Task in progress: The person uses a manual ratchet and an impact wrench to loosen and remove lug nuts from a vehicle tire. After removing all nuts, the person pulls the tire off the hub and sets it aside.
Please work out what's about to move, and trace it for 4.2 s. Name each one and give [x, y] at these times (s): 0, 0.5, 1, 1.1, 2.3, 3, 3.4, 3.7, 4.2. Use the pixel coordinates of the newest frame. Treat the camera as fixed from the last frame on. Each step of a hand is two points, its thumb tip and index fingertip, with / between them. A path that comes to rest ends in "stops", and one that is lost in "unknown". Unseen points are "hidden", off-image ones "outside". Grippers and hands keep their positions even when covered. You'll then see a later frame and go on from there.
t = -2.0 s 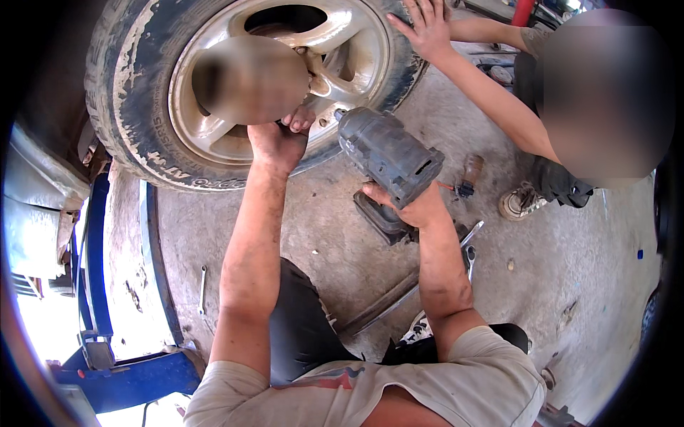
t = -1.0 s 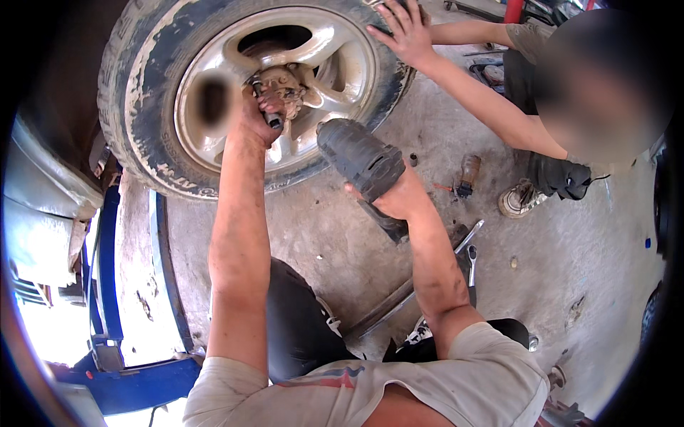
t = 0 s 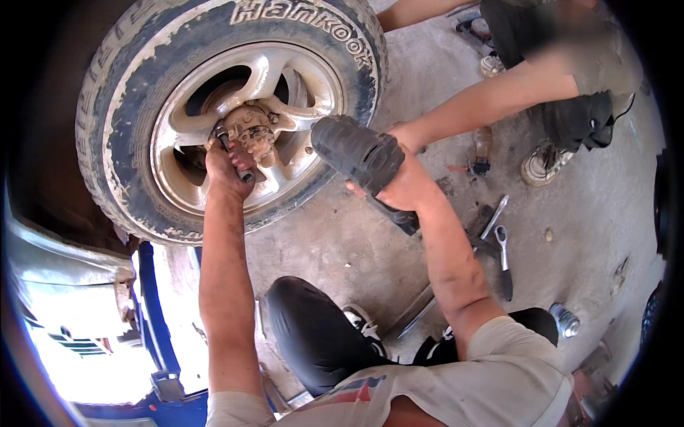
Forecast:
dark gray cordless impact wrench: [359, 156] [391, 130] [405, 122] [398, 129] [377, 136] [383, 250] [383, 261] stops
chrome socket with extension bar: [233, 154] [226, 153] [220, 156] [225, 165] [286, 218] [293, 233] [268, 246] [268, 254] [260, 259]
left hand: [218, 135]/[229, 145] [224, 126]/[231, 139] [219, 133]/[225, 146] [218, 138]/[226, 149] [283, 217]/[301, 223] [294, 232]/[311, 238] [273, 249]/[290, 253] [271, 258]/[287, 263] [281, 268]/[276, 255]
right hand: [357, 191]/[352, 165] [389, 160]/[386, 144] [393, 151]/[394, 132] [390, 156]/[391, 141] [374, 170]/[366, 154] [366, 263]/[365, 242] [226, 158]/[230, 143] [201, 155]/[206, 150] [196, 145]/[214, 124]

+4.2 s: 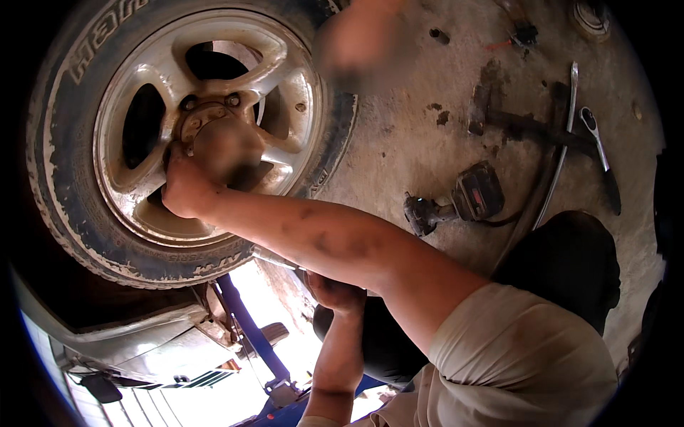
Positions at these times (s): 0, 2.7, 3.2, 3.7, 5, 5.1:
chrome socket with extension bar: [293, 267] [379, 216] [402, 231] [400, 219] [421, 234] [399, 219]
left hand: [319, 269]/[312, 252] [379, 235]/[405, 261] [410, 249]/[425, 282] [413, 240]/[427, 271] [434, 253]/[448, 282] [414, 240]/[430, 260]

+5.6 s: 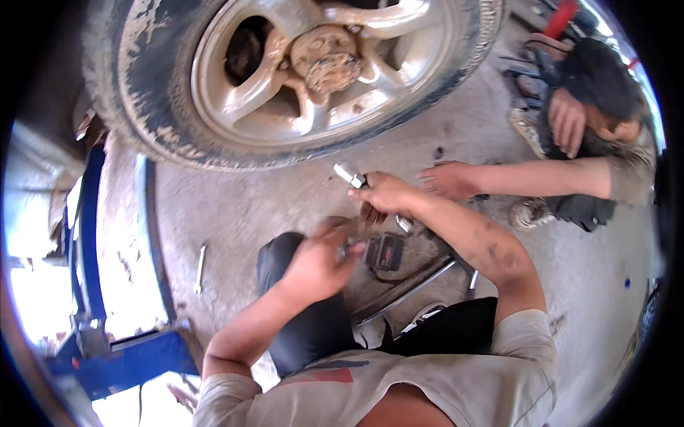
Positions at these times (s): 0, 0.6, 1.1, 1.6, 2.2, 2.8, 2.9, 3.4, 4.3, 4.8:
chrome socket with extension bar: [371, 194] [328, 195] [322, 191] [324, 182] [329, 182] [331, 181] [332, 176] [332, 183] [352, 193] [355, 189]
left hand: [351, 248]/[348, 226] [288, 395]/[284, 386] [300, 399]/[298, 398] [301, 387]/[294, 387] [310, 387]/[306, 380] [310, 386]/[306, 378] [314, 390]/[309, 381] [311, 381]/[308, 379] [340, 386]/[349, 381] [333, 398]/[336, 395]
right hand: [349, 189]/[362, 196] [321, 195]/[326, 192] [319, 199]/[320, 193] [325, 191]/[329, 186] [330, 190]/[334, 185] [334, 188]/[336, 182] [333, 188]/[333, 184] [331, 190]/[333, 185] [348, 200]/[355, 195] [352, 195]/[357, 191]

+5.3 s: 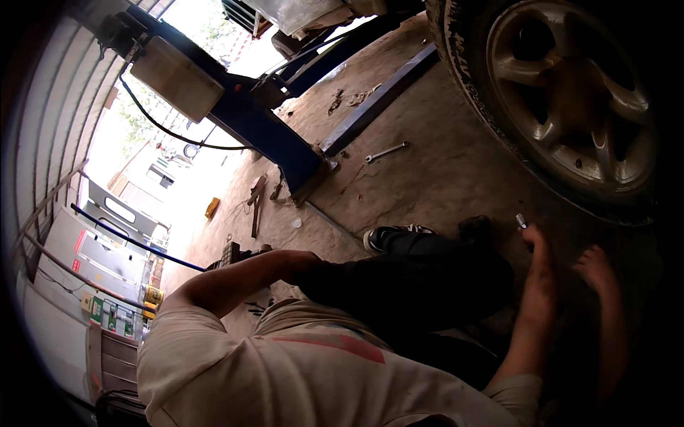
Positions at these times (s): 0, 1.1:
left hand: [328, 273]/[332, 278] [301, 290]/[304, 287]

